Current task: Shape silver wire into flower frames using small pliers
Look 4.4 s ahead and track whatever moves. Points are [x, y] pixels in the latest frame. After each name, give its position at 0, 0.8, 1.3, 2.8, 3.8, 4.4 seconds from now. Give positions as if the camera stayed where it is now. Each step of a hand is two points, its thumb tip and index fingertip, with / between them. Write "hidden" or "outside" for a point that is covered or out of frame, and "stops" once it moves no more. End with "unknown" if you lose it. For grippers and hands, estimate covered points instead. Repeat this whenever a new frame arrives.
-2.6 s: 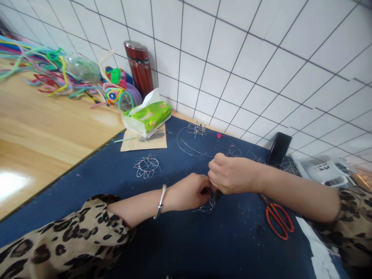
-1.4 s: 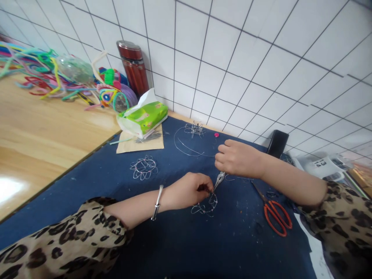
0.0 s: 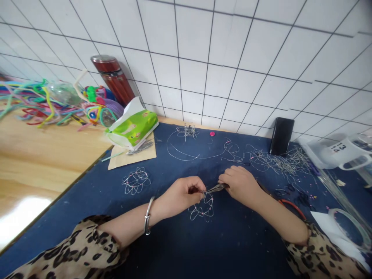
small metal pliers: [220, 187] [221, 191] [220, 191] [221, 192] [220, 194] [220, 195]
silver wire flower frame: [202, 206] [202, 204] [202, 204] [204, 210] [203, 214] [199, 221]
left hand: [203, 196]/[204, 195] [202, 192]/[203, 190] [203, 193]/[202, 190] [207, 201]/[206, 200] [207, 204]/[206, 202] [205, 210]/[205, 207]
right hand: [223, 181]/[224, 183] [227, 181]/[225, 178] [225, 182]/[224, 178] [225, 191]/[225, 192] [224, 189]/[225, 191] [222, 183]/[223, 185]

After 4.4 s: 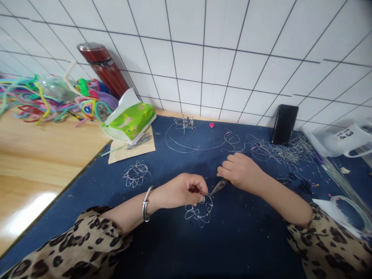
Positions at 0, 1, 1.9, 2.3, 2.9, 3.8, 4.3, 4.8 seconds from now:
silver wire flower frame: [199, 209] [200, 206] [199, 203] [199, 203] [199, 205] [198, 202] stops
left hand: [205, 199]/[205, 197] [204, 197]/[208, 183] [201, 196]/[206, 186] [199, 196]/[206, 187] [202, 196]/[206, 194] [202, 192]/[204, 191] [201, 190]/[204, 190] [203, 189]/[206, 188]

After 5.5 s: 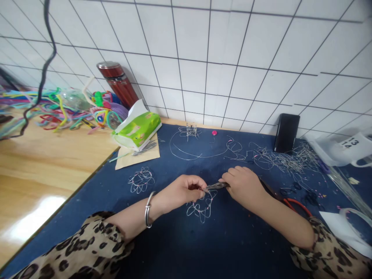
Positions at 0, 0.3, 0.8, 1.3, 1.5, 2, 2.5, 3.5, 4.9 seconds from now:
right hand: [225, 179]/[227, 183] [225, 181]/[227, 184] [227, 179]/[229, 180] [226, 178]/[230, 181] [228, 174]/[231, 176] [225, 179]/[228, 181] [228, 178]/[224, 175] [224, 177]/[225, 174] [220, 180]/[222, 181]

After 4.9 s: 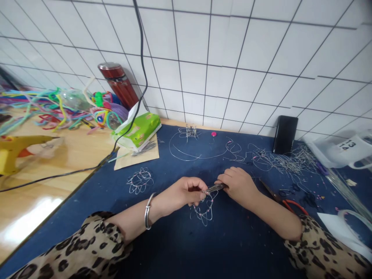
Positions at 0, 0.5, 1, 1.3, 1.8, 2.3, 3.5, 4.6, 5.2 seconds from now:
small metal pliers: [219, 187] [218, 187] [218, 187] [218, 183] [218, 181] [218, 180] [219, 181] [220, 179] [223, 187]
silver wire flower frame: [203, 208] [203, 204] [203, 202] [202, 199] [202, 190] [203, 190] [203, 192] [202, 189] [206, 195]
left hand: [207, 196]/[207, 196] [205, 193]/[208, 194] [206, 194]/[206, 195] [205, 190]/[205, 192] [201, 183]/[201, 185] [200, 184]/[201, 188] [201, 185]/[203, 189] [201, 182]/[200, 185] [201, 190]/[204, 194]
right hand: [220, 181]/[221, 182] [219, 181]/[221, 183] [219, 183]/[220, 184] [223, 180]/[222, 179] [223, 175]/[224, 173] [224, 174]/[225, 173] [224, 175]/[226, 174] [225, 178]/[224, 179] [224, 193]/[231, 193]

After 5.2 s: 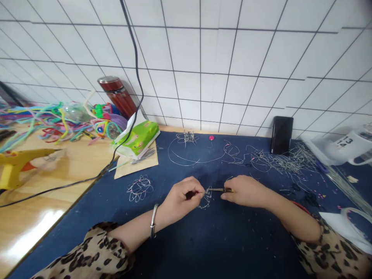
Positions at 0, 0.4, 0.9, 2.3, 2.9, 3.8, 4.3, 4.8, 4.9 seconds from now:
small metal pliers: [221, 190] [222, 189] [221, 189] [221, 182] [220, 185] [219, 185] [219, 189] [221, 184] [221, 185]
silver wire flower frame: [204, 199] [203, 203] [203, 203] [202, 197] [201, 198] [201, 206] stops
right hand: [223, 196]/[230, 196] [224, 191]/[229, 189] [225, 192]/[229, 190] [226, 185]/[230, 185] [227, 186]/[229, 187] [227, 180]/[229, 181] [226, 185]/[227, 186] [228, 182]/[230, 183] [228, 182]/[230, 183]

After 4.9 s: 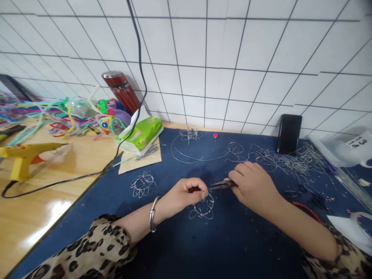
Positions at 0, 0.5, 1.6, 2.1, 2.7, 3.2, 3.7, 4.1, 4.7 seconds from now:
small metal pliers: [224, 184] [222, 188] [220, 191] [220, 192] [220, 190] [220, 192] [220, 190] [220, 188] [220, 191]
right hand: [232, 181]/[234, 183] [234, 183]/[233, 186] [225, 184]/[230, 187] [224, 185]/[230, 188] [225, 185]/[229, 188] [223, 184]/[230, 187] [225, 184]/[231, 187] [226, 186]/[230, 187] [218, 194]/[216, 193]

